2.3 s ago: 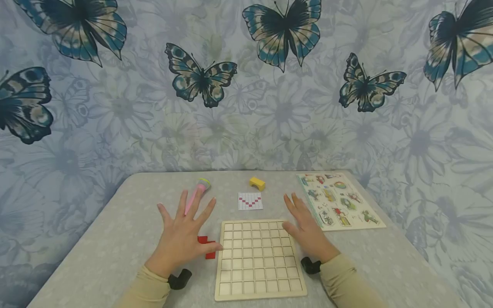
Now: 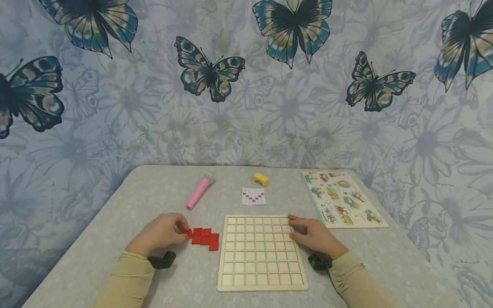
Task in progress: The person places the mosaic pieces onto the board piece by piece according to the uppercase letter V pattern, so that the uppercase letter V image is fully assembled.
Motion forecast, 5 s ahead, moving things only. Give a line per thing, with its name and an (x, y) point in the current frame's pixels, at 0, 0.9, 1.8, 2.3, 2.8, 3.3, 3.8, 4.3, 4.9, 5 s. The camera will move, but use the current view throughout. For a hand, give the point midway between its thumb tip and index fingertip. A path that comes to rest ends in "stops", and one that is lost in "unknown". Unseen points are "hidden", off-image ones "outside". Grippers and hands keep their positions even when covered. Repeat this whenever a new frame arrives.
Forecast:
red square mosaic tile: (189, 234) hidden (263, 265) stops
left hand: (181, 234) (206, 243) (252, 268) (253, 270) (253, 269) (248, 254) (193, 223) (188, 231) stops

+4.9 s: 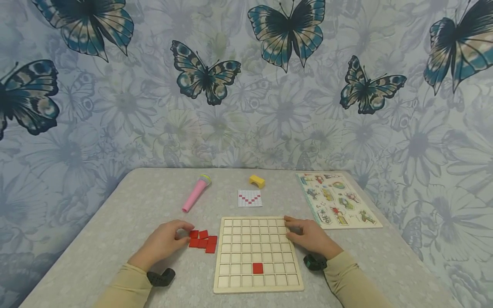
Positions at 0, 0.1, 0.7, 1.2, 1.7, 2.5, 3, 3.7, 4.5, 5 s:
red square mosaic tile: (194, 234) (194, 234) (193, 233) (193, 232) (195, 231) (209, 236) (239, 249) (249, 259) stops
left hand: (185, 234) (186, 234) (187, 233) (186, 232) (188, 231) (203, 237) (231, 250) (243, 262) stops

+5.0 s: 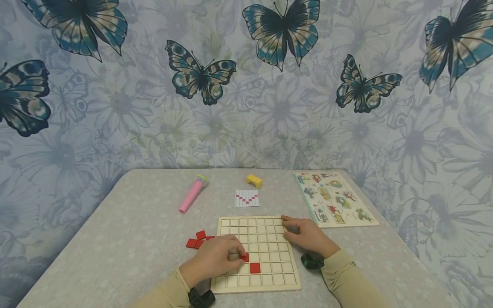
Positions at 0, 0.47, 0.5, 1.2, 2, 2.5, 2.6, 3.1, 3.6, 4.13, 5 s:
red square mosaic tile: (201, 234) (201, 234) (201, 234) (201, 234) (201, 233) (200, 232) (200, 231) (209, 232) (227, 245) (234, 249) (234, 248)
left hand: (239, 260) (230, 247) (228, 244) (194, 233) (194, 233) (193, 233) (193, 232) (203, 234) (220, 247) (228, 252) (227, 249)

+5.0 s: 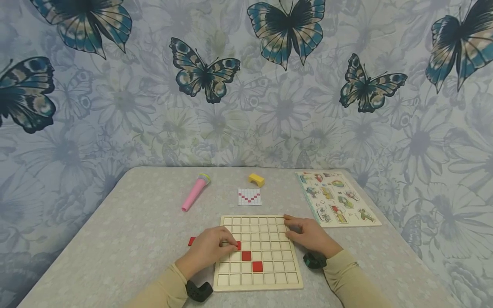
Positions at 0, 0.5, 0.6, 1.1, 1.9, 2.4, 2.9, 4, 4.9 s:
red square mosaic tile: hidden hidden hidden (213, 238) (213, 236) (214, 235) (225, 239) stops
left hand: (231, 248) (222, 235) (215, 232) (206, 235) (207, 237) (210, 235) (219, 240) stops

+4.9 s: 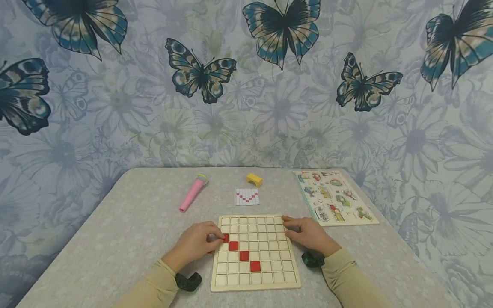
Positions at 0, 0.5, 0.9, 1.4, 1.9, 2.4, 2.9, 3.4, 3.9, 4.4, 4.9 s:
red square mosaic tile: hidden hidden (192, 244) (192, 242) (190, 236) (190, 236) (192, 236) (210, 237) (242, 246) (265, 248) (264, 255)
left hand: (217, 240) (217, 240) (198, 230) (188, 237) (186, 237) (184, 237) (185, 237) (202, 239) (233, 249) (255, 250) (255, 257)

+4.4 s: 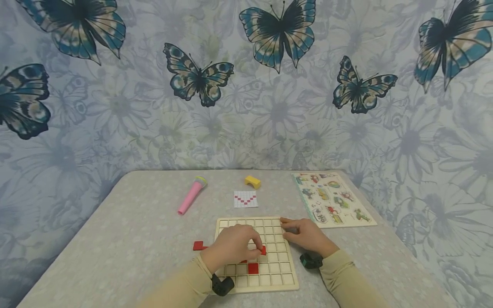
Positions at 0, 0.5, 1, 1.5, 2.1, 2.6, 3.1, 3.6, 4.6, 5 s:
left hand: (253, 252) (252, 259) (255, 260) (256, 260) (203, 232) (191, 242) (191, 245) (191, 245) (189, 242) (196, 242)

